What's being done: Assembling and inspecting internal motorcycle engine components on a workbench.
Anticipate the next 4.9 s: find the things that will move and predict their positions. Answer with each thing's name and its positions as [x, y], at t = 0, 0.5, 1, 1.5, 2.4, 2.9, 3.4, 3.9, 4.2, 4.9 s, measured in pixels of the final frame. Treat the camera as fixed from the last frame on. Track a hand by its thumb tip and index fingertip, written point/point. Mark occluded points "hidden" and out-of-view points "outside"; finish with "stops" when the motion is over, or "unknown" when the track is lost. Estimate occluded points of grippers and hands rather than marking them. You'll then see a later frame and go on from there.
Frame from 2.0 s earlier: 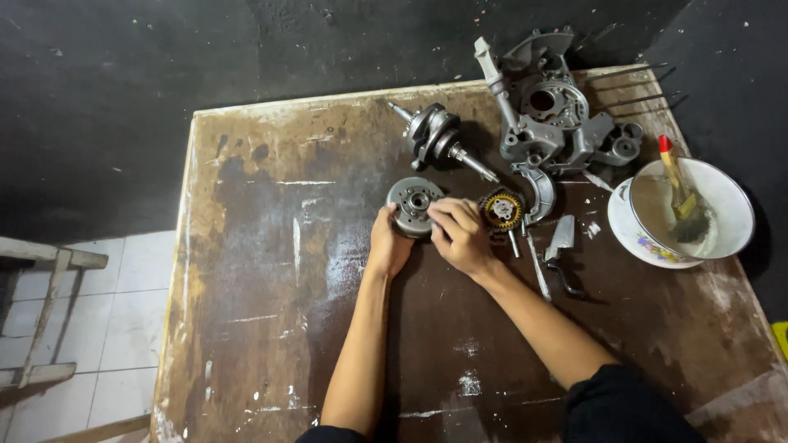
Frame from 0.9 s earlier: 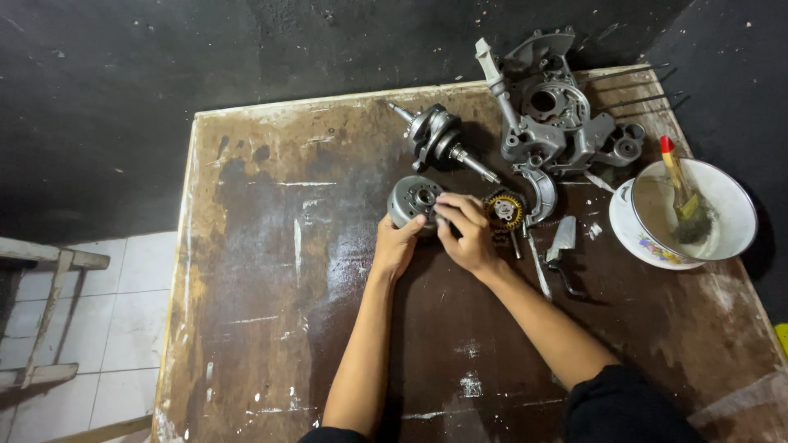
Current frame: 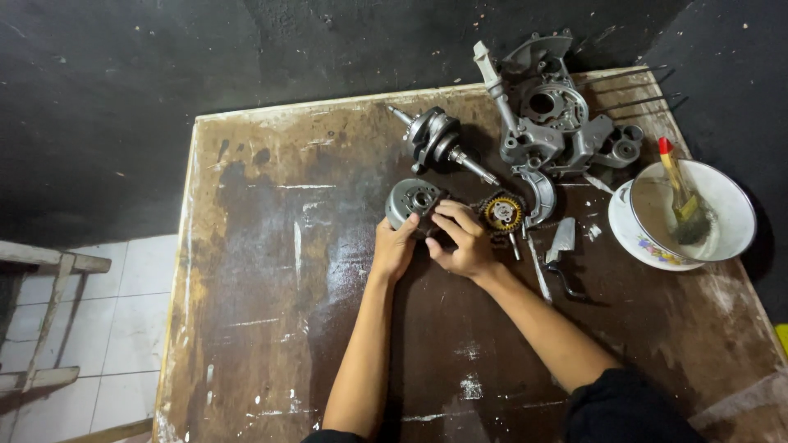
left hand: [414, 214]/[416, 204] [402, 210]/[415, 203] stops
right hand: [428, 238]/[434, 216] [432, 231]/[434, 214] [429, 231]/[437, 212] [430, 224]/[440, 202] [427, 235]/[437, 210] [425, 235]/[439, 201] [425, 238]/[437, 207] [419, 246]/[431, 218] stops

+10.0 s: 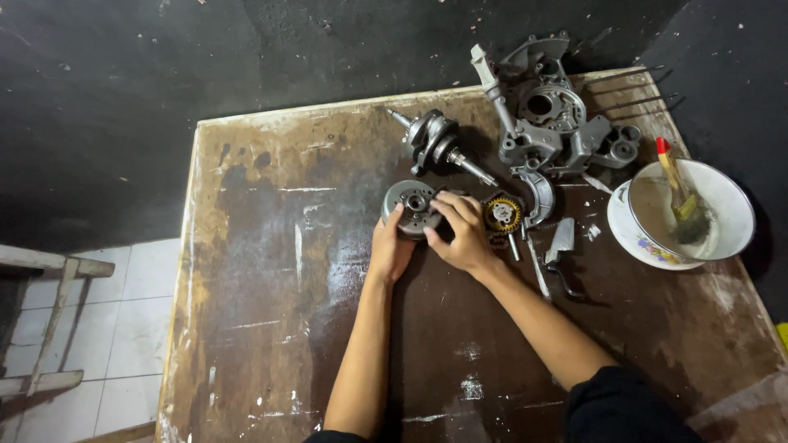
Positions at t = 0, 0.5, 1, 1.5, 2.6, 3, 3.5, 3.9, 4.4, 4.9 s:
small dark piece of sandpaper: [438, 223] [429, 232] [424, 231] [437, 224] [439, 221] [431, 231] [438, 223] [422, 231] [437, 221] [436, 222]
right hand: [429, 229]/[433, 204] [423, 245]/[425, 220] [422, 248]/[423, 222] [428, 231]/[433, 207] [427, 228]/[432, 205] [423, 243]/[429, 217] [426, 231]/[431, 207] [420, 247]/[422, 225] [427, 226]/[431, 206] [427, 227]/[431, 207]

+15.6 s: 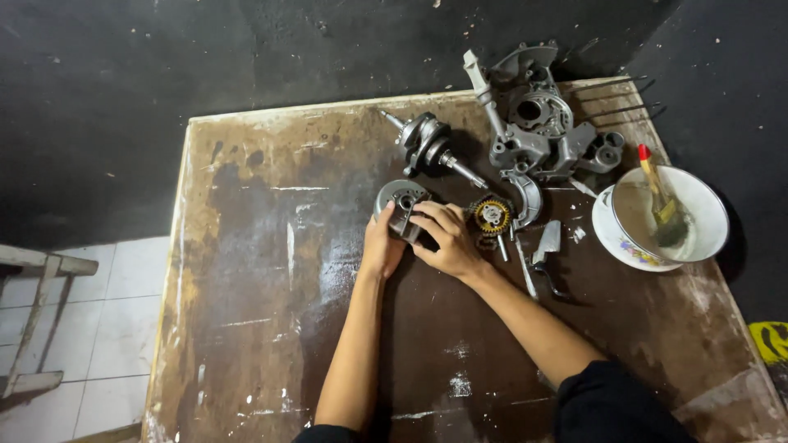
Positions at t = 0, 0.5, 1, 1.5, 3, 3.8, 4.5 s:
right hand: [414, 243]/[413, 218] [411, 244]/[423, 203] [412, 243]/[420, 210] [411, 244]/[424, 202] [410, 241]/[418, 207] [413, 239]/[415, 215] [409, 242]/[412, 214]

